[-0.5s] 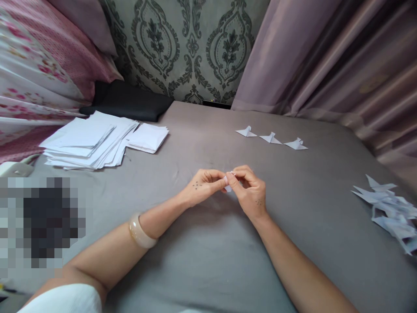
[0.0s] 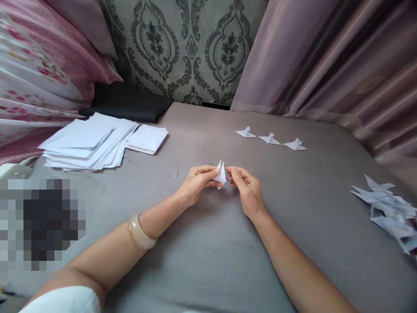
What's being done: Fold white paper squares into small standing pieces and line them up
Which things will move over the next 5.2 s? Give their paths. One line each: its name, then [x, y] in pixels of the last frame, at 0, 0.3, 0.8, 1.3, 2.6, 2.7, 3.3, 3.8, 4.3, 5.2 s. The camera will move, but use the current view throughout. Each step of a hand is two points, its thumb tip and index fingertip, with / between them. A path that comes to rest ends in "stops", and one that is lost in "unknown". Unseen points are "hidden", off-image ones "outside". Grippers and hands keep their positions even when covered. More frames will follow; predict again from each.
left hand: [223, 171]/[226, 174] [221, 168]/[222, 174] [212, 180]/[219, 176] [213, 185]/[218, 182] [217, 178]/[214, 182] [217, 178]/[214, 181] [213, 186]/[215, 189] [207, 187]/[214, 190] [207, 182]/[215, 188] [219, 180]/[218, 176]
right hand: [232, 171]/[225, 171] [224, 176]/[227, 173] [228, 183]/[222, 181] [227, 187]/[224, 183] [225, 180]/[226, 185] [225, 180]/[226, 185] [228, 180]/[227, 181] [226, 181]/[228, 182] [231, 184]/[227, 180] [223, 179]/[224, 175]

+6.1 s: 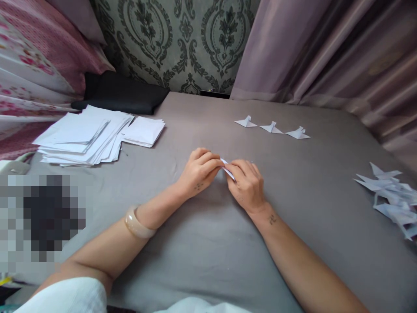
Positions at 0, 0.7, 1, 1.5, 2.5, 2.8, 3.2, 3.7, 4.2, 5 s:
left hand: [220, 166]/[223, 166] [217, 173]/[217, 174] [218, 170]/[216, 174] [218, 171]/[215, 174] [216, 172]/[215, 170] [217, 174]/[221, 176] [215, 180]/[220, 180] [212, 181]/[219, 180] [208, 178]/[217, 181] [201, 161]/[211, 162]
right hand: [230, 170]/[223, 168] [227, 172]/[227, 177] [227, 171]/[228, 176] [226, 170]/[228, 176] [226, 171]/[228, 175] [229, 171]/[230, 172] [225, 173]/[227, 172] [226, 173]/[228, 171] [233, 175]/[228, 172] [226, 175]/[222, 173]

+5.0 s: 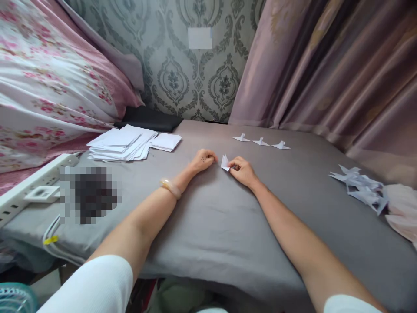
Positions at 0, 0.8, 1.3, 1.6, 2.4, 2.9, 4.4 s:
left hand: [211, 159]/[218, 162] [216, 162]/[222, 162] [224, 167]/[223, 168] [225, 165]/[224, 169] [229, 168]/[228, 170] [228, 169]/[228, 165] [229, 165]/[229, 170]
right hand: [230, 170]/[227, 168] [227, 170]/[227, 165] [226, 168]/[227, 171] [229, 168]/[227, 170] [237, 169]/[230, 165] [241, 161]/[237, 158] [233, 165]/[231, 165]

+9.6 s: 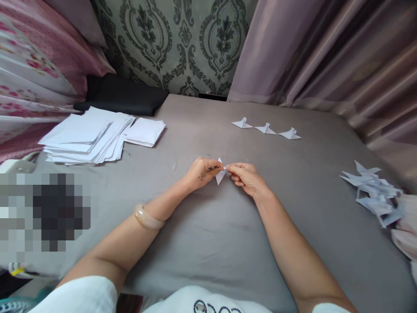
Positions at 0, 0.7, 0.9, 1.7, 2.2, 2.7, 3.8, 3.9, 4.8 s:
small folded white paper piece: [221, 173] [221, 173] [221, 173] [221, 172] [221, 172] [220, 170] [214, 164] [214, 164] [219, 164]
left hand: [223, 168]/[224, 170] [225, 168]/[225, 171] [225, 168]/[225, 170] [224, 168]/[225, 170] [224, 168]/[226, 171] [223, 167]/[225, 168] [214, 158]/[215, 157] [212, 162]/[215, 155] [212, 166]/[215, 162]

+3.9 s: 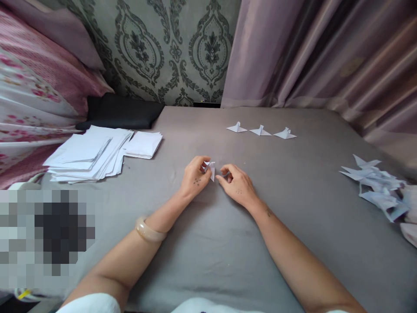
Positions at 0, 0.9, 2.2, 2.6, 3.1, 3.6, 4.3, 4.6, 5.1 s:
small folded white paper piece: [211, 170] [216, 170] [215, 174] [214, 174] [215, 174] [215, 174] [211, 169] [198, 159] [197, 159]
left hand: [209, 169]/[212, 162] [209, 172]/[212, 168] [215, 173]/[216, 172] [215, 172]/[217, 174] [216, 172]/[218, 172] [217, 172]/[219, 173] [211, 166]/[213, 168] [198, 157]/[199, 159] [195, 159]/[194, 160]
right hand: [219, 178]/[221, 173] [223, 175]/[220, 172] [222, 173]/[218, 173] [217, 168]/[216, 174] [218, 168]/[218, 173] [217, 168]/[221, 174] [223, 163]/[226, 168] [223, 164]/[226, 168] [224, 168]/[224, 172]

